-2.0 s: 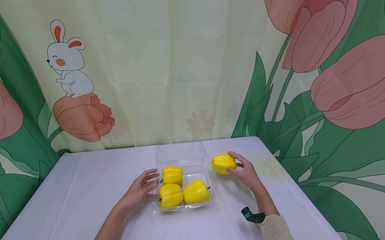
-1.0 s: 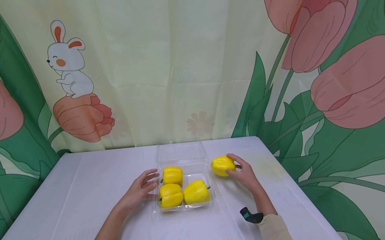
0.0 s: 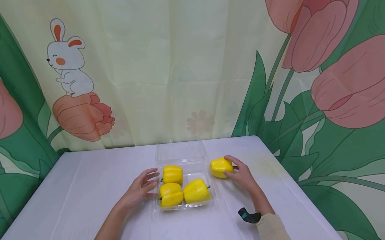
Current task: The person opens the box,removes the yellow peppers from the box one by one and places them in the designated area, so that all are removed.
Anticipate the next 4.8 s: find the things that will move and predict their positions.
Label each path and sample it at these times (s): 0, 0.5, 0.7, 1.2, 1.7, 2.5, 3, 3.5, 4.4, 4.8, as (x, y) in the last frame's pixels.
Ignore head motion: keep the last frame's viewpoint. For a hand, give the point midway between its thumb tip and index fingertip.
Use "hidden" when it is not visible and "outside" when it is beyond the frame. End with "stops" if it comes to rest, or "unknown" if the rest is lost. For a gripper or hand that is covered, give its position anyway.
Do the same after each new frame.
right hand: (226, 165) (224, 166) (223, 166) (224, 165) (225, 163) (221, 163) (214, 167) (208, 173) (201, 187) (200, 190)

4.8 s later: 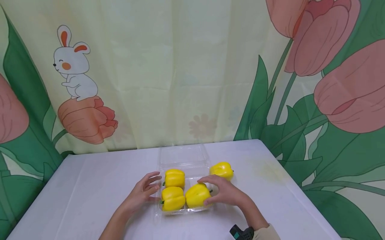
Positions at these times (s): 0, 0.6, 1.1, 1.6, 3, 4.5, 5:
large yellow bell pepper: (198, 195) (198, 195) (198, 194) (198, 192) (203, 187) (211, 185) (215, 184)
right hand: (202, 193) (202, 193) (202, 191) (202, 189) (208, 183) (219, 181) (223, 180)

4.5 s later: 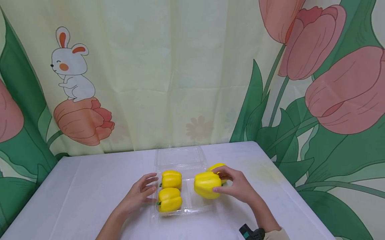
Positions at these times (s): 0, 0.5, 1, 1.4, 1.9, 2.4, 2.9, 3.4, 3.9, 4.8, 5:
large yellow bell pepper: (208, 185) (211, 183) (215, 183) (218, 183) (221, 185) (223, 184) (226, 185) (228, 185) (229, 186) (228, 188) (227, 189)
right hand: (215, 180) (219, 180) (221, 180) (225, 180) (227, 180) (230, 181) (232, 181) (235, 183) (235, 183) (233, 186) (232, 187)

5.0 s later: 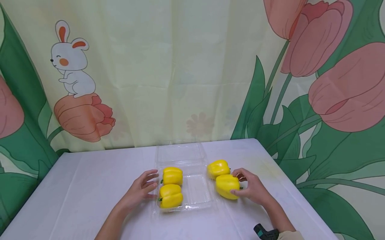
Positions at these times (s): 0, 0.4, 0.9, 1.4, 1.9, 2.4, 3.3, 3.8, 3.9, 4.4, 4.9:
right hand: (233, 184) (231, 185) (229, 184) (229, 184) (229, 184) (230, 180) (228, 178) (225, 177) (224, 177) (221, 175) (216, 174)

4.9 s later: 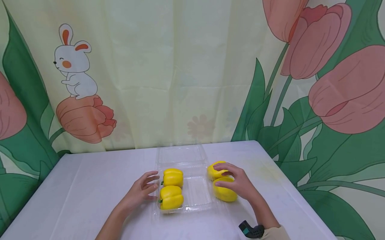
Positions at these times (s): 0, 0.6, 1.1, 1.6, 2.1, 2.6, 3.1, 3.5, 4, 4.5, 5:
right hand: (216, 176) (211, 176) (208, 176) (204, 177) (202, 180) (199, 182) (197, 182) (197, 183) (195, 184) stops

